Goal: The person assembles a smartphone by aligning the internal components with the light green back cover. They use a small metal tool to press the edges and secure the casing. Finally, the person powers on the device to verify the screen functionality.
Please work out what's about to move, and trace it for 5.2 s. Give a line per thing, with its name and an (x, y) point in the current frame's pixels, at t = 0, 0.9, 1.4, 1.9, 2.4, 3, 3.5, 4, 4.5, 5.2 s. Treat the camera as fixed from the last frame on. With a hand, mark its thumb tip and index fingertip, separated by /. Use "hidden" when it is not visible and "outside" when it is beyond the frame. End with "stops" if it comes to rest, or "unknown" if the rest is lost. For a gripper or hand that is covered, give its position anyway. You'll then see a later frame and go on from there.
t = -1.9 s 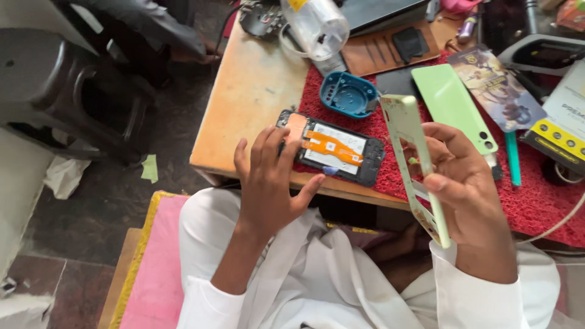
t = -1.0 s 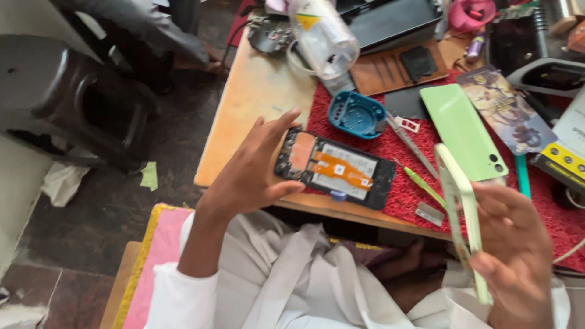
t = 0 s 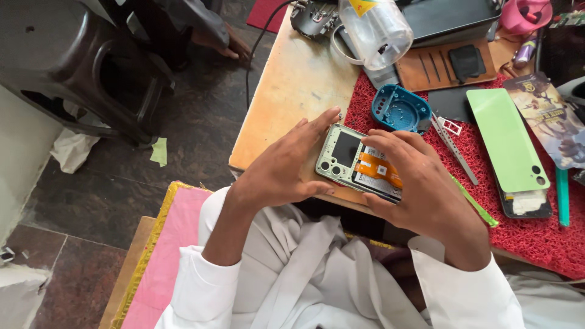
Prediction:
phone body with black screen and orange ribbon: (366, 166) (383, 174) (372, 172) (396, 189) (395, 190) (423, 215) (408, 203) (408, 216) (418, 184) (421, 259)
light green phone frame: (367, 166) (383, 174) (372, 172) (396, 189) (395, 190) (425, 210) (409, 199) (409, 212) (417, 182) (421, 259)
left hand: (330, 194)/(334, 105) (356, 183)/(337, 116) (335, 132)/(345, 131) (344, 153)/(354, 141) (350, 155)/(353, 151) (367, 188)/(364, 177) (369, 183)/(368, 173) (373, 200)/(375, 188) (402, 195)/(407, 179) (404, 259)/(401, 251)
right hand: (368, 200)/(368, 141) (434, 231)/(420, 229) (420, 216)/(409, 219) (463, 225)/(429, 221) (464, 223)/(431, 221) (525, 230)/(494, 197) (449, 212)/(448, 195) (435, 224)/(439, 213) (466, 205)/(443, 198) (495, 229)/(471, 212)

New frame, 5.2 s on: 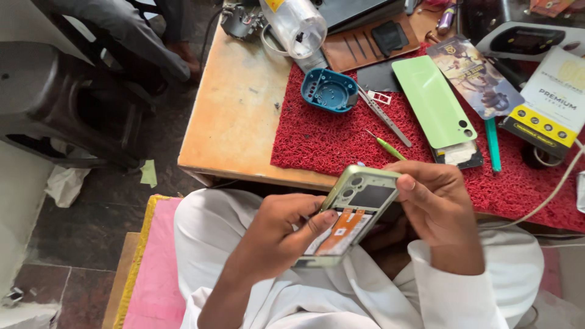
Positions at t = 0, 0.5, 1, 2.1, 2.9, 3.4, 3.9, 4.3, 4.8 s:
phone body with black screen and orange ribbon: (347, 216) (356, 219) (359, 217) (319, 189) (326, 168) (316, 161) (315, 157) (313, 155) (307, 153)
light green phone frame: (347, 216) (360, 227) (360, 225) (319, 189) (327, 183) (316, 172) (316, 168) (314, 165) (306, 162)
left hand: (331, 217)/(334, 213) (338, 248)/(339, 215) (330, 248)/(322, 226) (293, 188)/(305, 182) (305, 199)/(299, 176) (292, 184)/(288, 165) (294, 179)/(289, 163) (296, 175)/(292, 160) (297, 171)/(294, 156)
right hand: (404, 176)/(386, 166) (386, 233)/(379, 214) (445, 220)/(427, 204) (341, 235)/(336, 218) (369, 183)/(354, 159) (345, 181)/(346, 159) (341, 173)/(341, 156) (334, 170)/(335, 153) (307, 166)/(315, 154)

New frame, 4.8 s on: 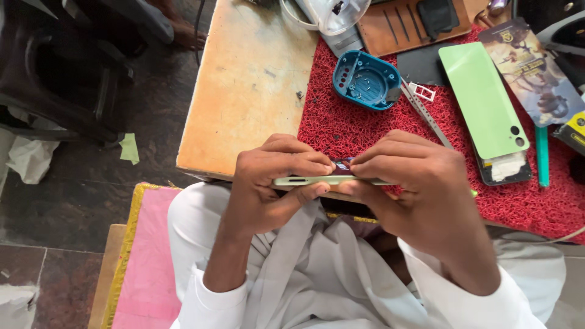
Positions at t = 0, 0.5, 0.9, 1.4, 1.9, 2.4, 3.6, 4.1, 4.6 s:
phone body with black screen and orange ribbon: (342, 169) (341, 175) (342, 208) (338, 178) (329, 180) (340, 165) (346, 168) (345, 161) (344, 158)
light green phone frame: (340, 180) (341, 175) (342, 210) (338, 176) (329, 179) (338, 142) (344, 146) (343, 141) (343, 135)
left hand: (327, 188)/(324, 172) (323, 186)/(321, 155) (318, 256)/(313, 208) (309, 180)/(300, 165) (309, 182)/(297, 170) (325, 140)/(306, 138) (335, 156)/(312, 146) (343, 150)/(316, 143) (341, 143)/(317, 134)
right hand: (343, 187)/(354, 173) (370, 187)/(372, 160) (375, 175)/(359, 187) (397, 195)/(397, 176) (381, 189)/(384, 177) (369, 153)/(372, 133) (383, 149)/(394, 137) (384, 148)/(393, 131) (393, 128)/(391, 120)

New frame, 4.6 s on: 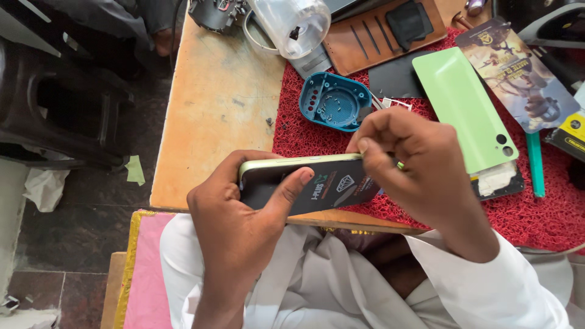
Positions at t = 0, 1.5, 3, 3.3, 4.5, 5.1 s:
phone body with black screen and orange ribbon: (313, 186) (300, 221) (309, 281) (311, 284) (337, 189) (350, 201)
light green phone frame: (309, 162) (318, 216) (292, 242) (295, 245) (327, 171) (344, 186)
small flat metal blade: hidden hidden (387, 295) (384, 290) (373, 138) (395, 152)
left hand: (305, 172)/(282, 164) (287, 207)/(281, 182) (356, 283)/(316, 247) (357, 284)/(319, 251) (359, 193)/(326, 179) (369, 207)/(346, 162)
right hand: (363, 149)/(360, 141) (426, 221)/(428, 208) (392, 297)/(429, 298) (394, 297)/(430, 299) (376, 146)/(378, 133) (401, 160)/(400, 146)

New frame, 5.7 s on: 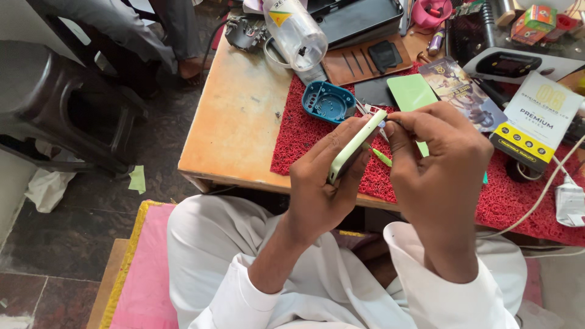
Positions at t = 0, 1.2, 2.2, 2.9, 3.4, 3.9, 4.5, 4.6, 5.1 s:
phone body with black screen and orange ribbon: (359, 149) (346, 148) (350, 149) (356, 146) (351, 145) (351, 138) (351, 136) (358, 136) (359, 132)
light green phone frame: (356, 143) (342, 148) (346, 149) (354, 146) (350, 145) (349, 138) (349, 136) (357, 136) (358, 132)
small flat metal blade: (383, 127) (357, 147) (360, 145) (366, 144) (360, 168) (361, 184) (361, 187) (365, 188) (359, 186)
left hand: (364, 152)/(363, 115) (316, 114)/(345, 79) (321, 116)/(342, 75) (335, 113)/(348, 75) (329, 104)/(351, 71) (328, 95)/(351, 67) (331, 82)/(354, 58) (340, 84)/(361, 62) (352, 75)/(374, 56)
right hand: (392, 123)/(391, 117) (359, 154)/(361, 142) (362, 152)/(361, 144) (367, 152)/(372, 150) (367, 176)/(365, 169) (362, 193)/(367, 188) (365, 196)/(366, 192) (366, 196)/(368, 193) (358, 198)/(360, 195)

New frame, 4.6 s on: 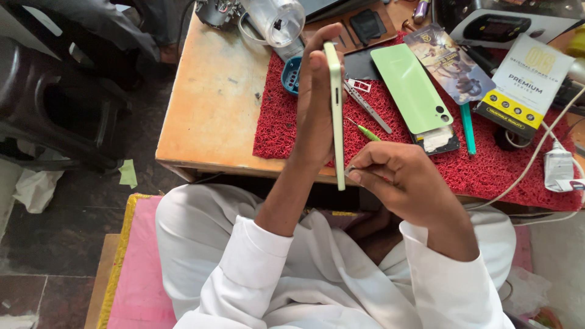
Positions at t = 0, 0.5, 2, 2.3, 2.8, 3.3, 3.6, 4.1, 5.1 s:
phone body with black screen and orange ribbon: (338, 116) (340, 112) (344, 106) (341, 107) (334, 100) (352, 96) (345, 94) (346, 93) (325, 94)
light green phone frame: (337, 116) (338, 112) (342, 106) (339, 107) (332, 100) (350, 96) (344, 94) (344, 93) (320, 95)
small flat metal blade: (349, 171) (344, 169) (345, 169) (341, 175) (347, 166) (363, 172) (354, 161) (353, 161) (350, 163)
left hand: (312, 60)/(337, 35) (326, 50)/(351, 28) (329, 43)/(353, 26) (326, 45)/(350, 29) (316, 36)/(337, 53) (347, 31)/(364, 42) (336, 31)/(347, 56) (329, 30)/(342, 34) (306, 53)/(331, 52)
right hand: (351, 178)/(352, 175) (343, 181)/(346, 178) (348, 181)/(349, 177) (341, 181)/(346, 181) (344, 172)/(349, 173) (356, 171)/(356, 175) (355, 171)/(358, 167) (357, 174)/(363, 175) (354, 167)/(354, 161)

